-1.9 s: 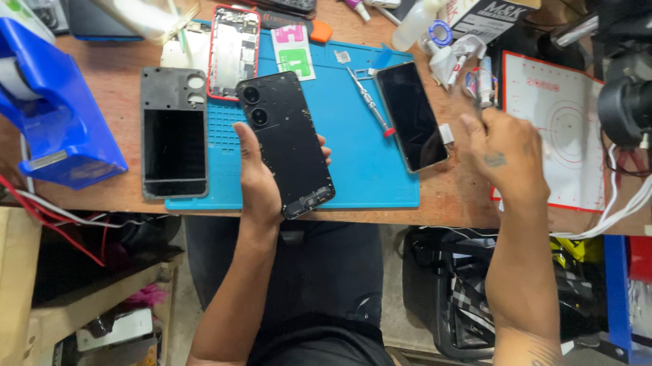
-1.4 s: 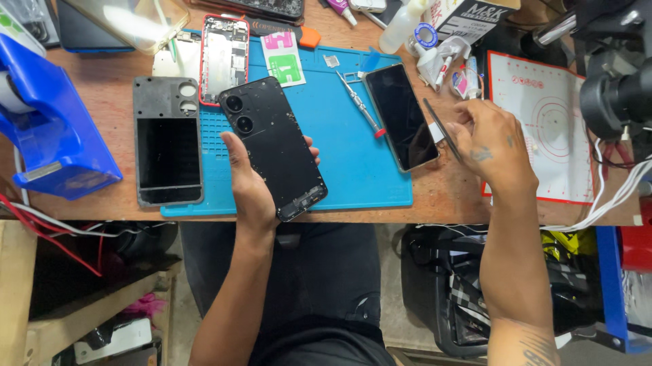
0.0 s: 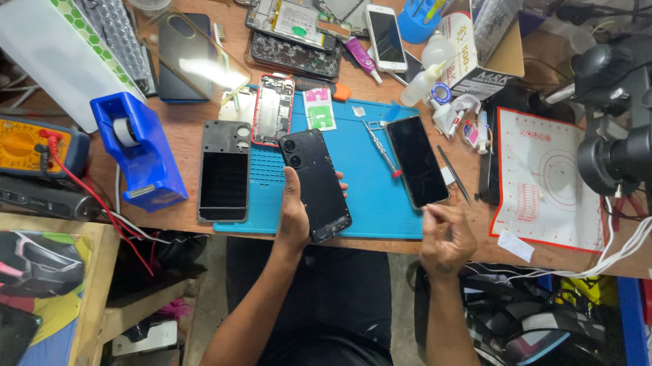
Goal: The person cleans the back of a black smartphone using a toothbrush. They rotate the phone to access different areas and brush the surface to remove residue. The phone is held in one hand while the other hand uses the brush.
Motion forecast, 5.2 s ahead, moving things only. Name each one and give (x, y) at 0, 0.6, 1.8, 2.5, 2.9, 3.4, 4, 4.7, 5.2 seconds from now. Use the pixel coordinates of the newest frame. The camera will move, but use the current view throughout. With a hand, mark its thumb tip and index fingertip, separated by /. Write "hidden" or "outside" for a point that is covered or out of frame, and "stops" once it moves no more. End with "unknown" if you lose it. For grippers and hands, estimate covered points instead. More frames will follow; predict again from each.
black smartphone with two camera lenses: (315, 185) (272, 175) (303, 181) (306, 177) (315, 177) (297, 169) (289, 172) (308, 190) (322, 209)
white and green toothbrush: (226, 66) (226, 66) (378, 220) (333, 233) (347, 244) (356, 250) (373, 232) (359, 222) (364, 250)
left hand: (285, 169)/(333, 169) (239, 163)/(279, 140) (257, 176)/(318, 160) (274, 176)/(324, 165) (283, 179)/(334, 165) (258, 175)/(315, 154) (249, 177)/(307, 155) (270, 183)/(324, 172) (282, 194)/(341, 194)
right hand: (428, 204)/(428, 199) (241, 108)/(223, 97) (392, 259)/(374, 244) (361, 244)/(356, 258) (379, 262)/(366, 259) (385, 264)/(377, 259) (389, 253)/(385, 251) (376, 241)/(374, 237) (391, 251)/(388, 248)

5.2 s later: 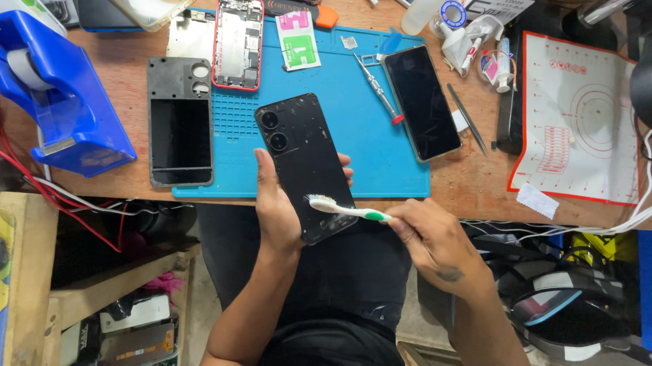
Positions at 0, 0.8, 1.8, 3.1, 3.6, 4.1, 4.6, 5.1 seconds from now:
black smartphone with two camera lenses: (306, 168) (326, 189) (342, 209) (324, 201) (318, 193) (319, 195) (313, 193) (273, 176)
white and green toothbrush: (365, 213) (363, 224) (393, 130) (401, 134) (384, 158) (375, 158) (366, 165) (383, 235)
left hand: (253, 152)/(329, 147) (255, 163)/(346, 169) (347, 206)/(368, 189) (324, 195)/(350, 184) (320, 184)/(346, 174) (321, 188)/(347, 178) (320, 192)/(344, 176) (250, 169)/(296, 152)
right hand: (395, 214)/(391, 210) (392, 231)/(398, 228) (407, 146)/(409, 151) (406, 152)/(413, 156) (400, 174)/(404, 175) (393, 170)/(401, 169) (379, 180)/(383, 187) (405, 246)/(408, 257)

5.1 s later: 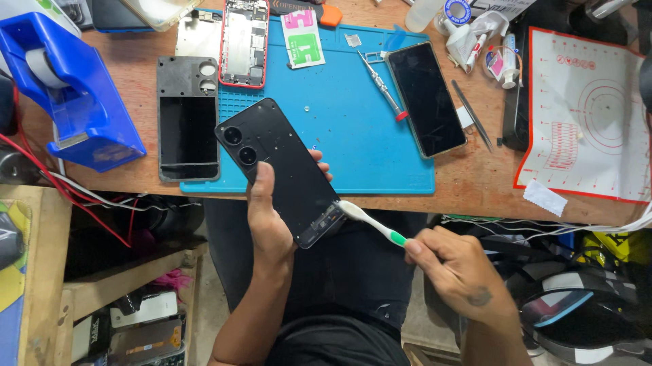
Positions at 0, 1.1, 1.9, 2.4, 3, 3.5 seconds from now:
black smartphone with two camera lenses: (280, 172) (286, 151) (267, 143) (245, 145) (269, 160) (278, 162)
white and green toothbrush: (388, 233) (361, 244) (379, 203) (374, 216) (371, 204) (333, 247)
left hand: (257, 164)/(302, 149) (237, 142)/(308, 133) (217, 136)/(292, 122) (187, 143)/(266, 121) (200, 152)/(286, 132) (210, 151)/(296, 136)
right hand: (410, 243)/(413, 255) (388, 245)/(394, 264) (393, 219)/(397, 221) (391, 230)/(390, 236) (387, 223)/(389, 226) (354, 256)/(359, 260)

